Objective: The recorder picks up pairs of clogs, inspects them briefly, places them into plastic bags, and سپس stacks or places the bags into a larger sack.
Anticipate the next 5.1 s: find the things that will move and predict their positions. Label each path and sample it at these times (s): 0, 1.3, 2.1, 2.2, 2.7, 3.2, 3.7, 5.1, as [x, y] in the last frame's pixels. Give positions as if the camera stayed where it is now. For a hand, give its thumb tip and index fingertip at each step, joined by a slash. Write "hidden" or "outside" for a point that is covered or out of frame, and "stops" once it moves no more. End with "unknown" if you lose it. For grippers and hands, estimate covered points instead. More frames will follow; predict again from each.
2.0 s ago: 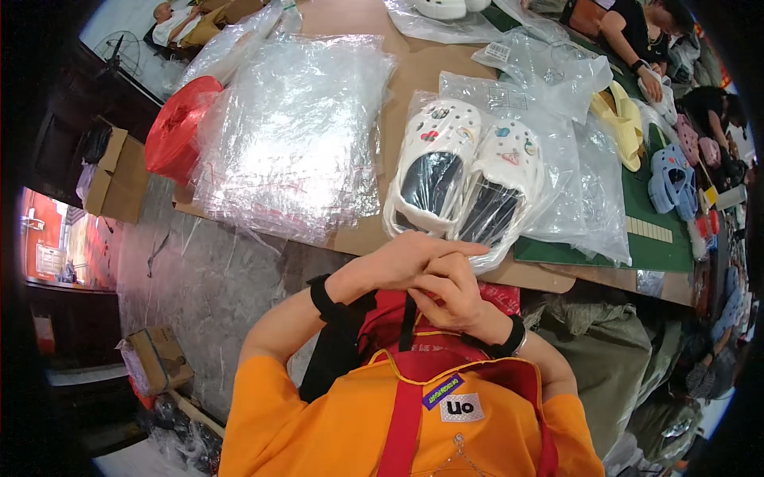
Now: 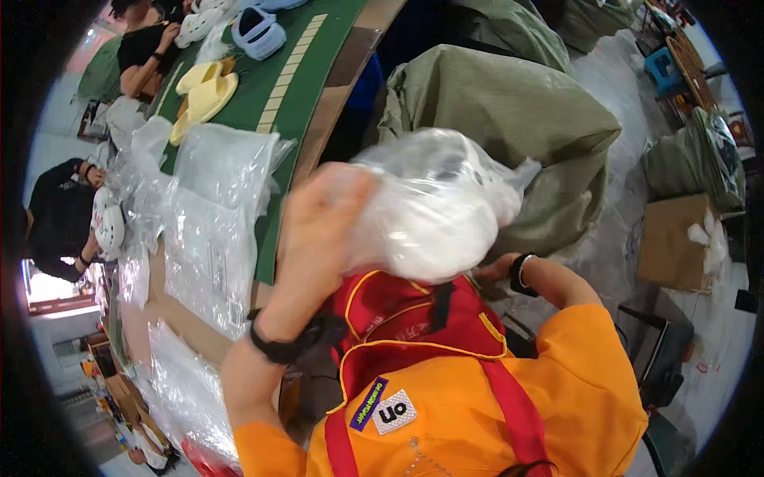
clear plastic bag with printed label and barcode: [209, 256] [209, 267] [210, 288] [215, 296] [226, 302] [201, 282] [225, 278] [219, 290]
left hand: [365, 189]/[367, 184] [278, 249]/[253, 222] [265, 312]/[258, 300] [267, 313]/[256, 303] [286, 325]/[281, 311] [210, 358]/[191, 340] [265, 353]/[252, 329] [325, 366]/[311, 350]
right hand: [473, 274]/[483, 266] [429, 253]/[434, 244] [284, 274]/[264, 283] [287, 278]/[270, 285] [284, 262]/[278, 257] [247, 250]/[224, 260] [267, 183]/[254, 179] [290, 47]/[280, 28]

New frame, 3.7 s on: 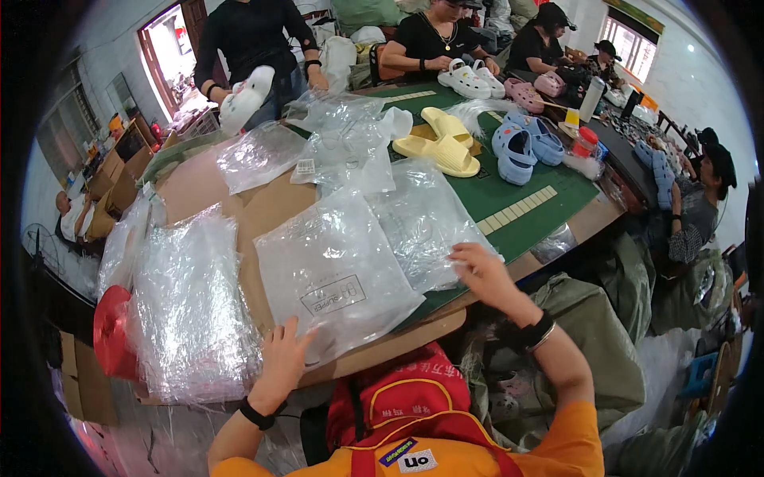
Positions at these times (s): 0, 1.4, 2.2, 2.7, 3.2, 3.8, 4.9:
clear plastic bag with printed label and barcode: [334, 274] [319, 275] stops
blue clog with duck and red circle charms: [513, 150] [514, 153] [536, 105] [349, 267] [354, 279] [363, 290] [271, 331]
blue clog with star and flower charms: [543, 141] [543, 141] [530, 207] [499, 265] [511, 257] [531, 248] [336, 311]
left hand: [303, 352]/[319, 329] [323, 401]/[330, 383] [329, 395]/[331, 370] [347, 299]/[334, 282] [354, 304]/[331, 290] [346, 337]/[330, 295] [300, 349]/[286, 329]
right hand: [458, 270]/[452, 257] [513, 183]/[521, 165] [574, 87]/[574, 85] [370, 309]/[369, 287] [529, 246]/[552, 223] [548, 287]/[541, 258] [367, 347]/[370, 309]

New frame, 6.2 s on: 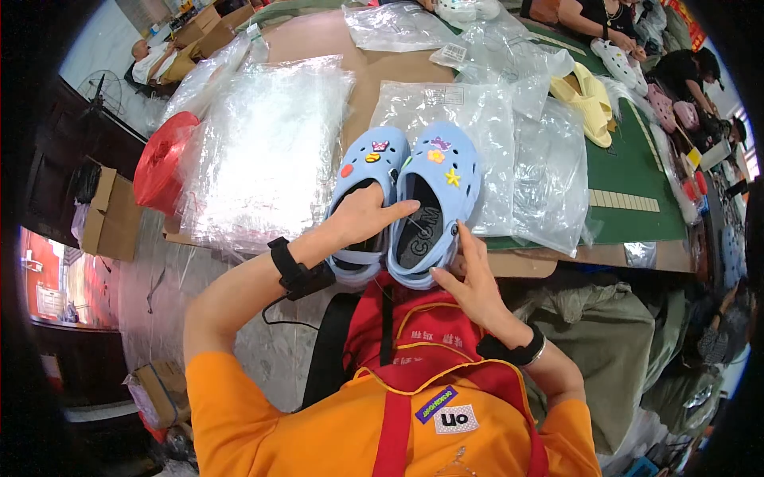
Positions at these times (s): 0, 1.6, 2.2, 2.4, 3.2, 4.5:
clear plastic bag with printed label and barcode: [454, 129] [454, 129] [424, 158] [427, 153] [565, 110] [490, 122]
blue clog with duck and red circle charms: [364, 197] [339, 200] [260, 196] [274, 175] [307, 163] [345, 174]
blue clog with star and flower charms: [432, 203] [408, 211] [317, 188] [332, 200] [367, 193] [399, 217]
left hand: [412, 206]/[386, 201] [376, 205]/[363, 206] [275, 194]/[284, 192] [287, 206]/[294, 203] [321, 195]/[324, 187] [363, 209]/[360, 201]
right hand: [435, 273]/[460, 224] [472, 235]/[474, 213] [489, 209]/[484, 201] [491, 190]/[487, 180] [608, 123]/[634, 103] [519, 191]/[522, 149]

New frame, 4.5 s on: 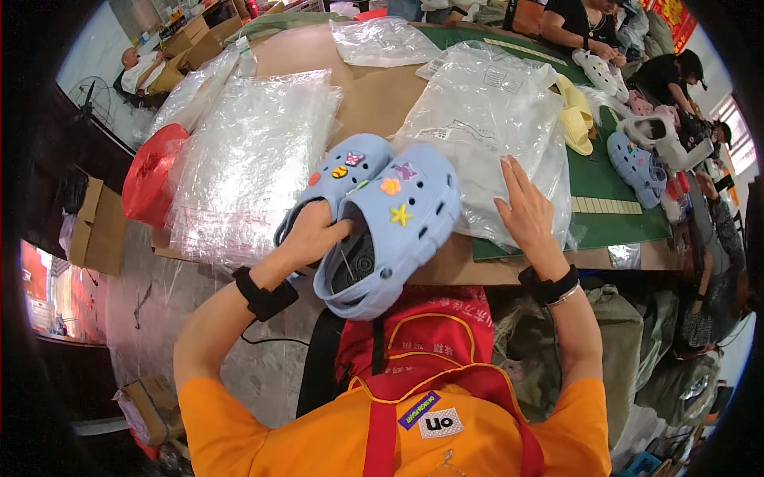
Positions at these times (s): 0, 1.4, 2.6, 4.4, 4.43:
clear plastic bag with printed label and barcode: [477, 137] [463, 153] [453, 157] [452, 151] [451, 151]
blue clog with duck and red circle charms: [334, 188] [364, 204] [352, 207] [359, 216] [359, 216]
blue clog with star and flower charms: [388, 230] [407, 264] [397, 260] [408, 266] [409, 266]
left hand: [353, 223]/[349, 215] [381, 239]/[362, 234] [368, 231]/[358, 220] [446, 275]/[461, 226] [446, 275]/[462, 227]
right hand: [504, 202]/[506, 162] [504, 236]/[489, 201] [493, 243]/[480, 199] [471, 246]/[467, 214] [471, 246]/[467, 213]

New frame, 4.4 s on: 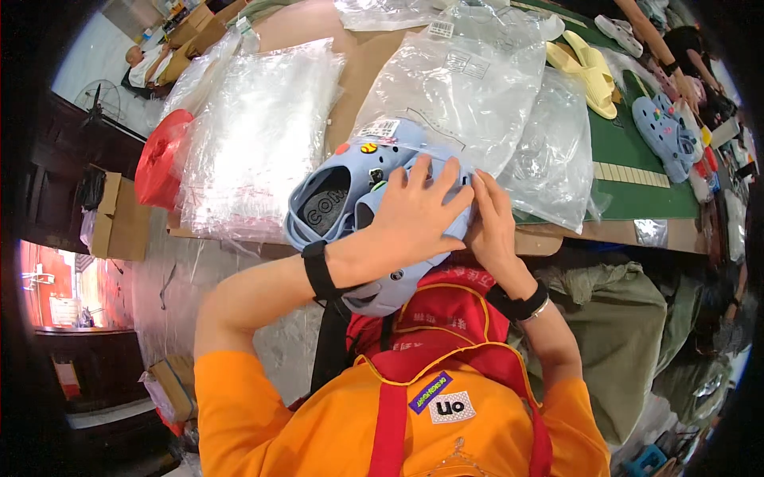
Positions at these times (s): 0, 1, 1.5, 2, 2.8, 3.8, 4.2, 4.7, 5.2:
clear plastic bag with printed label and barcode: [451, 107] [452, 110] [468, 113] [473, 109] [487, 114] [493, 113] [491, 106] [482, 97] [452, 88]
blue clog with duck and red circle charms: [347, 181] [347, 181] [347, 181] [347, 181] [347, 181] [347, 181] [373, 160] [377, 161] [365, 180]
blue clog with star and flower charms: [412, 233] [402, 223] [407, 220] [415, 217] [428, 205] [428, 202] [434, 211] [437, 213] [442, 225]
left hand: [453, 243]/[468, 190] [405, 281]/[396, 227] [409, 268]/[416, 219] [423, 263]/[436, 216] [438, 252]/[448, 204] [438, 248]/[454, 210] [352, 203]/[350, 168] [376, 220]/[366, 217] [376, 244]/[366, 213]
right hand: [482, 211]/[475, 175] [482, 207]/[471, 167] [487, 212]/[470, 176] [487, 218]/[473, 184] [494, 217]/[482, 184] [496, 219]/[494, 176] [499, 219]/[499, 181] stops

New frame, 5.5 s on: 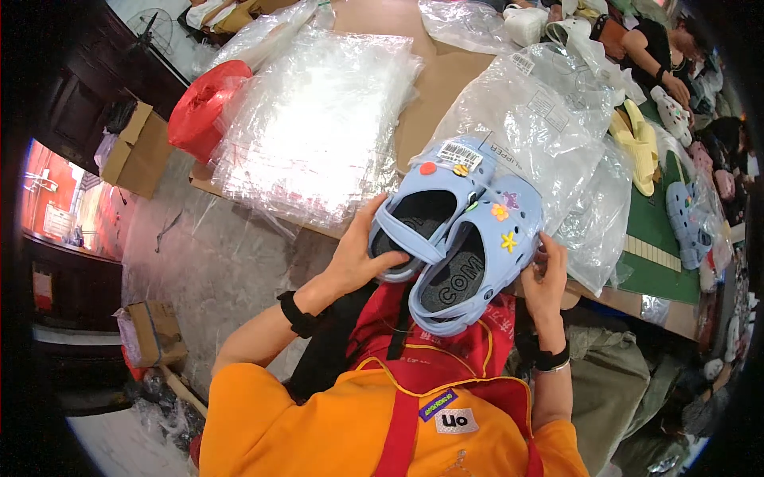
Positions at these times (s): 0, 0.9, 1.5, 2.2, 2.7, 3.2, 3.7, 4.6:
clear plastic bag with printed label and barcode: [523, 131] [519, 127] [534, 150] [537, 148] [530, 152] [593, 184] [590, 217] [579, 195]
blue clog with duck and red circle charms: [430, 205] [427, 185] [427, 177] [425, 166] [416, 176] [405, 181] [380, 121] [383, 137]
blue clog with star and flower charms: [477, 256] [471, 245] [466, 238] [462, 231] [455, 250] [429, 261] [427, 178] [434, 184]
left hand: [404, 255]/[381, 194] [407, 259]/[392, 208] [412, 246]/[418, 193] [433, 198]/[432, 153] [418, 211]/[430, 166] [386, 224]/[406, 189] [389, 140]/[396, 108] [407, 188]/[418, 139]
right hand: [532, 265]/[543, 233] [521, 258]/[537, 228] [509, 259]/[527, 232] [515, 242]/[533, 218] [553, 216]/[584, 204] [631, 212]/[641, 199] [631, 244]/[641, 230] [615, 236]/[637, 211]

